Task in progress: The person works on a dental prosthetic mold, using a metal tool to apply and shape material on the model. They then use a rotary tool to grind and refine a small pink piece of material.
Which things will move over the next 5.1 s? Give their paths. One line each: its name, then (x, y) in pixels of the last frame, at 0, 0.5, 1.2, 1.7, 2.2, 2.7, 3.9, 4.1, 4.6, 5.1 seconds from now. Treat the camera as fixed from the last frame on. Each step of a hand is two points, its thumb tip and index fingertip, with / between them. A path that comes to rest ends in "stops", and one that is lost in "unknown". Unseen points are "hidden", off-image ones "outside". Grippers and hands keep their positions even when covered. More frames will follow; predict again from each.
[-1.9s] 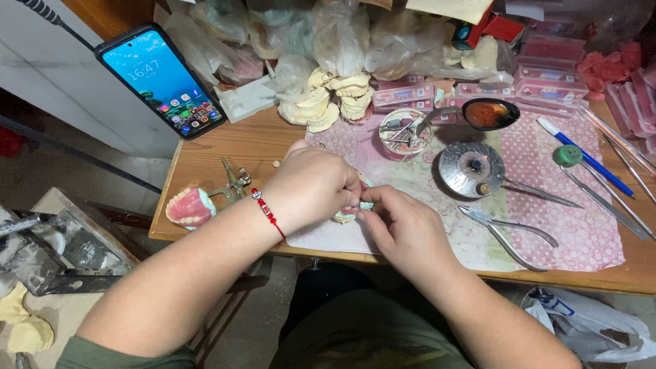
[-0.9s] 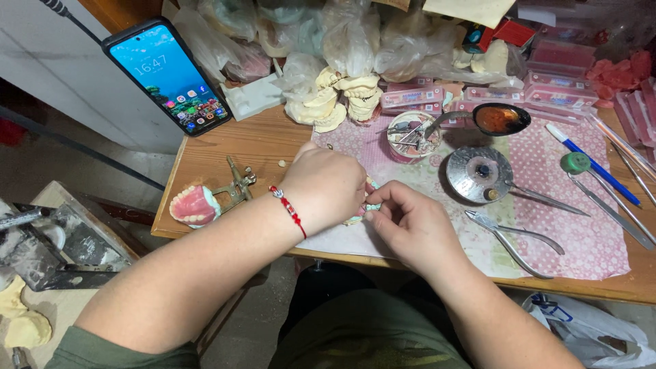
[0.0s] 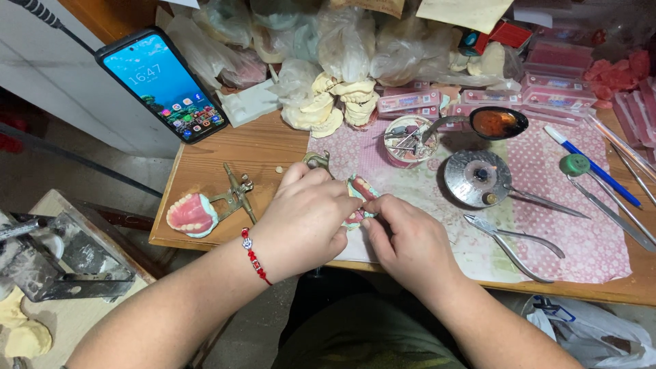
red and black wire cutters: hidden hidden hidden hidden hidden hidden (591, 337) (574, 313) outside (597, 367)
small wire clasp: (362, 210) (360, 210) (372, 217) (480, 269) (517, 270) (524, 277) hidden hidden hidden (597, 354)
left hand: (341, 231)/(350, 217) (346, 230)/(344, 219) (368, 214)/(361, 219) (464, 258)/(470, 253) (497, 266)/(497, 258) (509, 273)/(507, 276) (487, 334)/(469, 344) (511, 353)/(495, 361) (540, 351)/(519, 356) (593, 357)/(568, 356)
right hand: (363, 220)/(365, 208) (362, 220)/(365, 209) (381, 218)/(376, 209) (503, 280)/(497, 278) (537, 288)/(534, 286) (552, 278)/(536, 268) outside (549, 337)/(589, 330) outside outside/(549, 364)

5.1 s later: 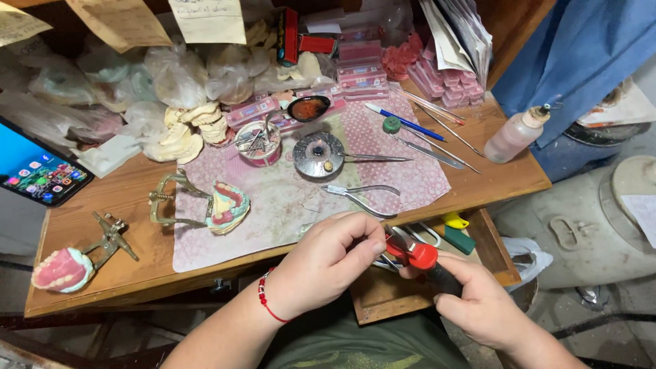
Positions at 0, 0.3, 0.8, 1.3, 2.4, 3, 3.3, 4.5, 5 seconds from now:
silver pliers: (361, 197) (361, 197) (361, 197) (361, 197) (361, 197) (361, 197) (355, 194) (265, 273) (262, 276)
wooden drawer: (430, 266) (430, 266) (430, 266) (430, 266) (430, 266) (413, 236) (400, 228) hidden hidden
small wire clasp: (386, 240) (385, 236) (384, 233) (392, 226) hidden hidden hidden (229, 266) (230, 270)
left hand: (381, 242)/(374, 251) (379, 237)/(374, 245) (379, 232)/(373, 241) (390, 227)/(378, 236) (362, 232)/(362, 243) (298, 253)/(297, 265) (285, 252)/(287, 264) (205, 275)/(213, 288) (212, 275)/(222, 284)
right hand: (441, 300)/(403, 274) (441, 295)/(406, 271) (441, 291)/(410, 265) (429, 282)/(404, 236) (433, 275)/(424, 237) (428, 244)/(453, 243) (367, 217)/(367, 200) (248, 275)/(234, 284) (237, 276)/(232, 283)

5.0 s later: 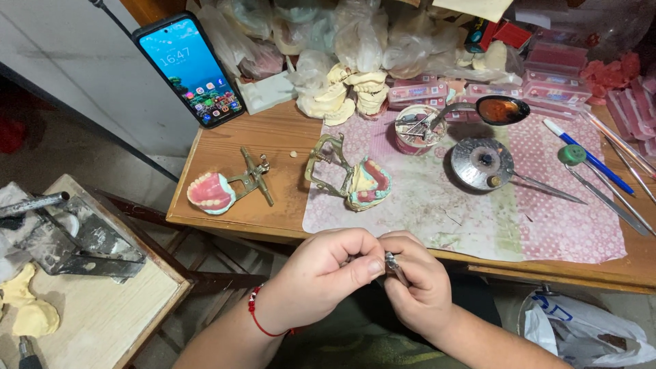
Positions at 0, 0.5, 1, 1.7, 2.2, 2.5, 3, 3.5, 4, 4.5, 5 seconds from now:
silver pliers: (397, 271) (402, 277) (406, 280) (419, 278) (412, 277) (413, 279) (410, 274) (413, 277) (417, 290) (446, 297) (642, 195)
small wire clasp: (385, 259) (391, 266) (394, 271) (408, 266) (398, 260) (396, 261) (393, 254) (394, 257) (402, 270) (414, 274) hidden
left hand: (380, 262)/(381, 272) (385, 268)/(386, 278) (387, 271)/(388, 281) (409, 274)/(407, 263) (391, 262)/(396, 258) (390, 261)/(392, 258) (386, 257)/(389, 256) (385, 260)/(391, 254) (389, 271)/(400, 271) (409, 277)/(410, 274) (385, 199)/(388, 189)
right hand: (383, 265)/(375, 270) (384, 268)/(382, 276) (391, 270)/(385, 287) (402, 268)/(403, 277) (405, 267)/(406, 282) (406, 273)/(397, 285) (406, 277)/(391, 284) (402, 284)/(400, 305) (404, 307)/(422, 328) (422, 309)/(435, 334) (619, 213)/(608, 207)

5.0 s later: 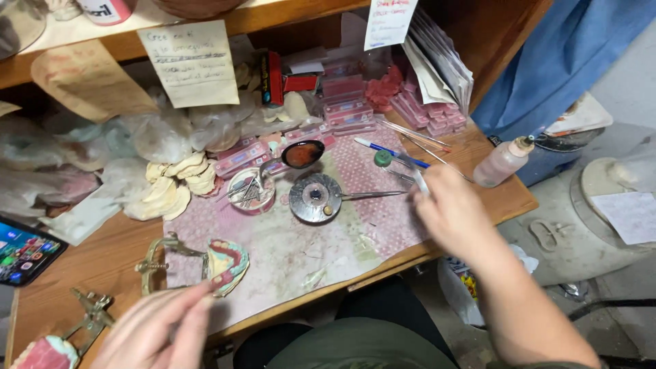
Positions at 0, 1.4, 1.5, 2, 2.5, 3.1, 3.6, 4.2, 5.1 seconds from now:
silver pliers: (418, 180) (426, 160) stops
metal wax spatula: (372, 195) (365, 188) (362, 188) (368, 188) (365, 188) (359, 158) (362, 157) (284, 270) (357, 163)
left hand: (205, 295)/(208, 283) (190, 252)/(194, 248) (195, 252)/(199, 249) (200, 246)/(202, 243) (203, 246)/(205, 246) stops
right hand: (418, 196)/(413, 193) (364, 192)/(360, 180) (363, 188)/(355, 182) (377, 183)/(364, 184) (377, 184)/(364, 185) (370, 153)/(364, 154) (375, 154)/(369, 152) (298, 285)/(284, 274) (363, 160)/(352, 156)

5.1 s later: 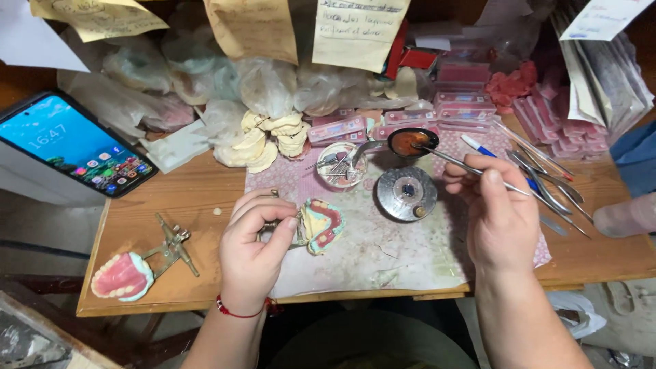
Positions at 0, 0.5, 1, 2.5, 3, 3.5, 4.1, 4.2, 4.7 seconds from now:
metal wax spatula: (476, 170) (460, 199) (365, 269) (474, 172) (371, 264) (363, 271) (369, 273) stops
right hand: (489, 170)/(471, 161) (487, 212)/(467, 198) (373, 289)/(360, 271) (486, 171)/(469, 163) (382, 282)/(369, 265) (370, 286)/(355, 272) (381, 288)/(364, 276) stops

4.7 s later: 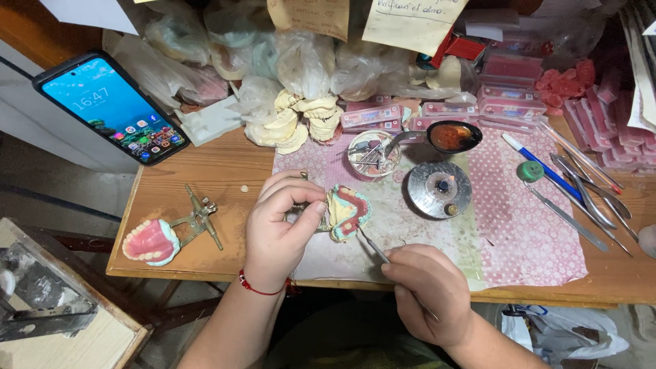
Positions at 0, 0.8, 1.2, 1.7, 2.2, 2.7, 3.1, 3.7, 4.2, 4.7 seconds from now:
metal wax spatula: (395, 269) (501, 217) (502, 219) (395, 261) (395, 263) (476, 222) (526, 177) (406, 259) (396, 265) (394, 273)
right hand: (403, 285)/(388, 270) (516, 219)/(502, 212) (516, 223)/(503, 214) (401, 275)/(385, 258) (399, 276)/(383, 259) (478, 222)/(471, 219) (536, 170)/(514, 165) (412, 272)/(400, 256) (401, 280)/(388, 262) (397, 286)/(384, 272)

